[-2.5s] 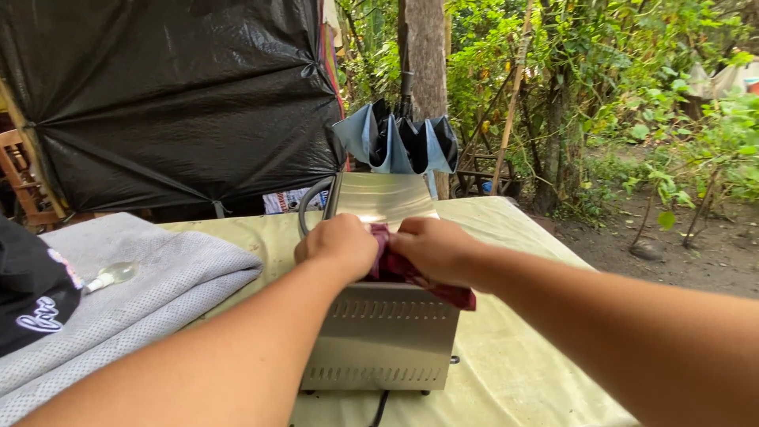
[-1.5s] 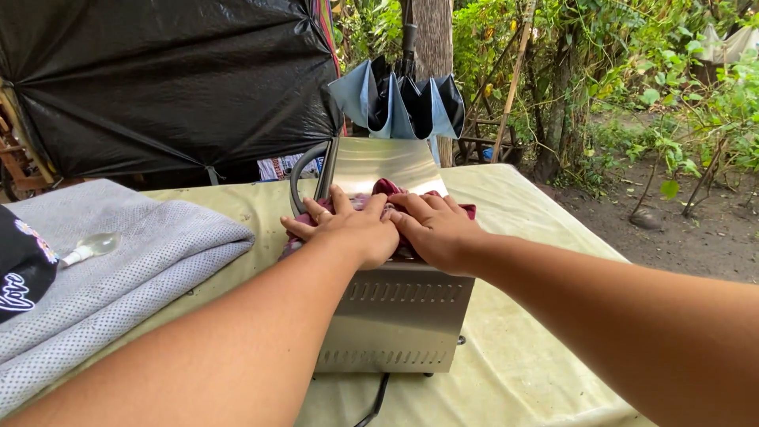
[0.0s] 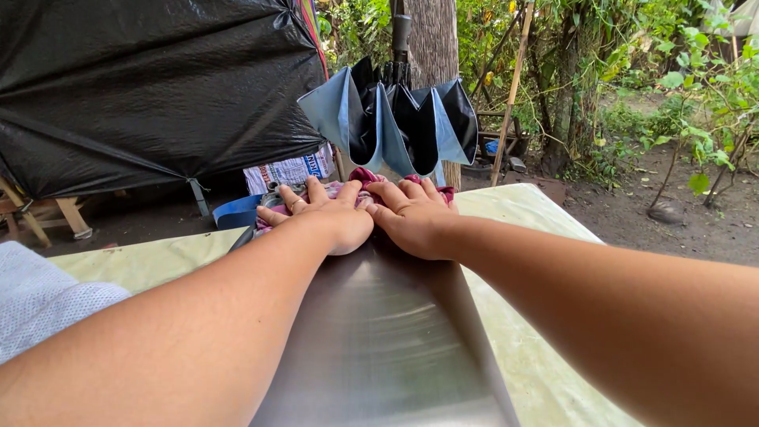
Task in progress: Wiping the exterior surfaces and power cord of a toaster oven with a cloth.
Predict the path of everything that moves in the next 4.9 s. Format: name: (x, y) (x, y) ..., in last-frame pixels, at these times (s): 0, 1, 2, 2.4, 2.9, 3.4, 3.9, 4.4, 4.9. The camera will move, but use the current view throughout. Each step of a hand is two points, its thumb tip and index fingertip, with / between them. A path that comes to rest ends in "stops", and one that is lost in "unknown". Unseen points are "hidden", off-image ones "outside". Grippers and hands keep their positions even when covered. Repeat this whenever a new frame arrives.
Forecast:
maroon patterned cloth: (362, 192) (360, 178) (365, 181) (363, 188) (368, 264) (371, 381) outside outside outside
left hand: (367, 203)/(354, 182) (363, 171)/(349, 163) (363, 176)/(344, 165) (363, 198)/(344, 178) (363, 295)/(345, 251) outside/(344, 345) outside outside outside
right hand: (368, 209)/(370, 186) (364, 177)/(365, 166) (371, 182)/(373, 161) (369, 207)/(378, 178) (374, 306)/(398, 253) outside/(420, 356) outside outside outside

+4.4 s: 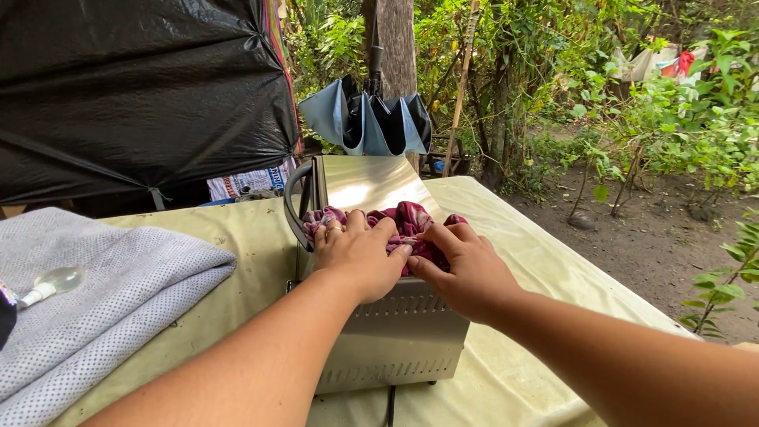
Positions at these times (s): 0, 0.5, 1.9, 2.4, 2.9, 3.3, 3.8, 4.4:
maroon patterned cloth: (397, 227) (409, 235) (403, 274) (400, 256) (390, 226) (377, 205) (360, 188) (357, 176)
left hand: (406, 250)/(389, 233) (417, 258)/(410, 236) (375, 221)/(357, 203) (376, 210)/(356, 196) (368, 186)/(352, 171) (358, 169)/(345, 158) (344, 156)/(333, 150) (343, 145)/(330, 139)
right hand: (413, 262)/(423, 238) (422, 267)/(430, 255) (394, 229)/(401, 204) (392, 217)/(396, 196) (383, 193)/(387, 178) (372, 175)/(377, 161) (359, 161)/(363, 150) (355, 149)/(360, 141)

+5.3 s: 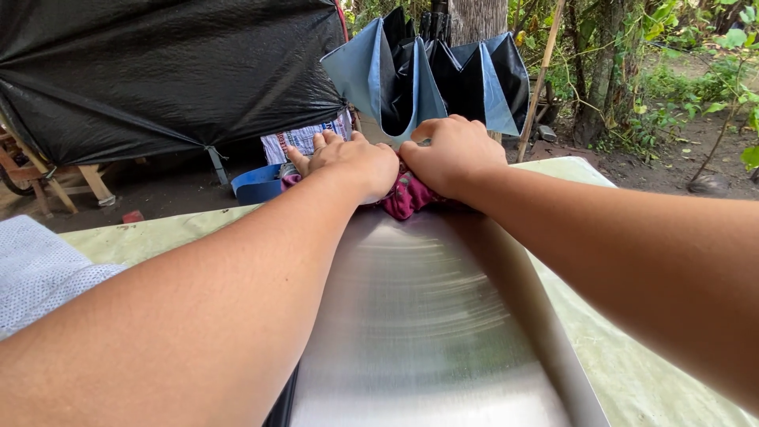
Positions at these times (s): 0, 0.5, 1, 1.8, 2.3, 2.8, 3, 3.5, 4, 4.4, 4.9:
maroon patterned cloth: (404, 193) (414, 186) (428, 233) outside outside outside outside (477, 387) (435, 266) (404, 203) (399, 168)
left hand: (376, 145)/(351, 131) (390, 142)/(367, 156) (396, 179)/(373, 175) (436, 369)/(389, 300) outside/(373, 395) outside/(369, 392) outside/(377, 340) (436, 335)/(382, 247) (402, 212)/(367, 170) (374, 156)/(349, 126) (370, 126)/(353, 113)
right hand: (408, 152)/(414, 144) (431, 133)/(440, 146) (428, 189)/(442, 177) (492, 382)/(505, 319) outside outside outside/(542, 358) (483, 336)/(510, 267) (440, 223)/(459, 184) (406, 166)/(427, 139) (401, 135)/(416, 146)

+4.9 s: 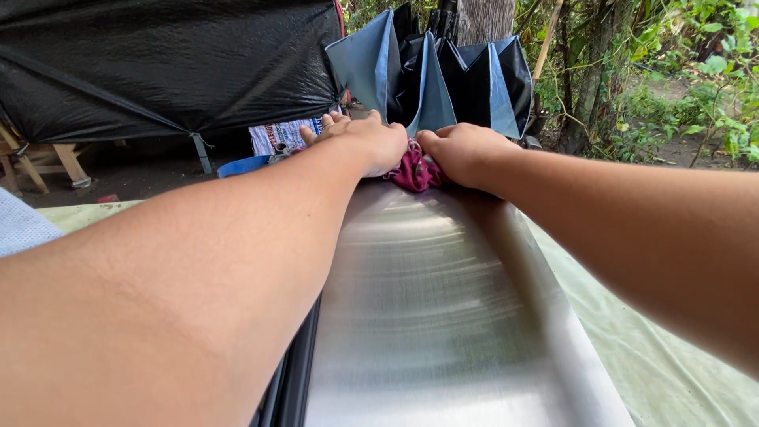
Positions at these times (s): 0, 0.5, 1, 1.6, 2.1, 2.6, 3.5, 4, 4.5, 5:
maroon patterned cloth: (414, 168) (415, 162) (411, 174) (432, 203) (463, 312) outside outside outside (662, 419) (593, 279)
left hand: (391, 125)/(372, 111) (395, 122)/(368, 111) (396, 132)/(374, 146) (418, 173)/(376, 166) (439, 281)/(384, 234) outside/(384, 360) (440, 271)/(478, 314) outside/(544, 386) (569, 377)/(501, 294) (526, 253)/(483, 224)
right hand: (420, 136)/(430, 148) (432, 131)/(457, 151) (402, 133)/(412, 143) (444, 188)/(430, 164) (481, 309)/(462, 252) outside/(500, 395) unknown

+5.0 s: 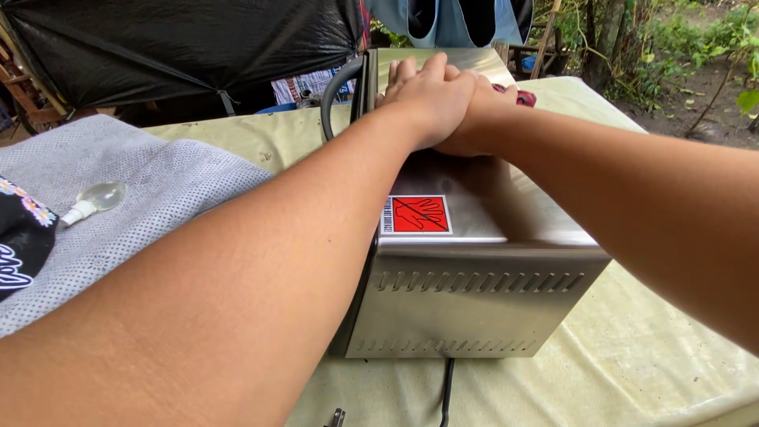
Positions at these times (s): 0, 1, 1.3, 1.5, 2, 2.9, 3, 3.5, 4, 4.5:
maroon patterned cloth: (518, 97) (500, 68) (511, 77) (527, 94) (572, 163) (609, 240) (626, 245) (634, 198) (553, 253) (540, 272)
left hand: (471, 77)/(451, 76) (463, 52)/(442, 49) (467, 58)/(448, 59) (482, 72)/(456, 67) (513, 133)/(473, 117) (551, 246)/(500, 154) (572, 266)/(512, 162) (697, 151)/(640, 144) (564, 181)/(521, 143) (541, 188)/(506, 144)
right hand: (418, 165)/(418, 113) (413, 112)/(414, 58) (417, 120)/(422, 65) (417, 135)/(427, 77) (419, 202)/(425, 135) (435, 255)/(447, 186) (446, 273)/(454, 196) (630, 205)/(623, 164) (577, 214)/(554, 198) (565, 245)/(536, 240)

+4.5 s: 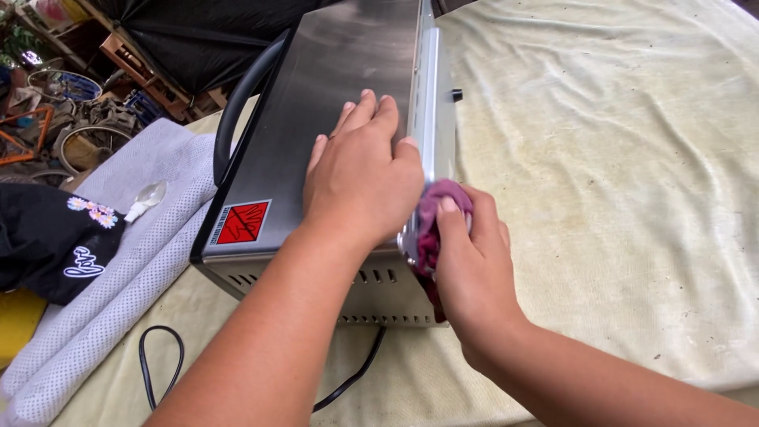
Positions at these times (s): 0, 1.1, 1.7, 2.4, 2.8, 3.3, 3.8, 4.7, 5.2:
maroon patterned cloth: (434, 231) (449, 194) (437, 181) (479, 269) (447, 246) (465, 250) (460, 221) (435, 210) (438, 243)
left hand: (405, 141)/(379, 95) (400, 124)/(376, 83) (399, 131)/(373, 94) (400, 127)/(374, 93) (394, 129)/(370, 92) (389, 130)/(367, 96) (387, 131)/(364, 94) (394, 127)/(372, 91) (396, 129)/(373, 94)
right hand: (449, 201)/(445, 195) (462, 158)/(470, 167) (434, 182)/(437, 162) (471, 251)/(480, 243) (459, 206)/(452, 212) (465, 217)/(481, 219) (460, 180)/(471, 180) (435, 181)/(453, 163) (431, 208)/(430, 203)

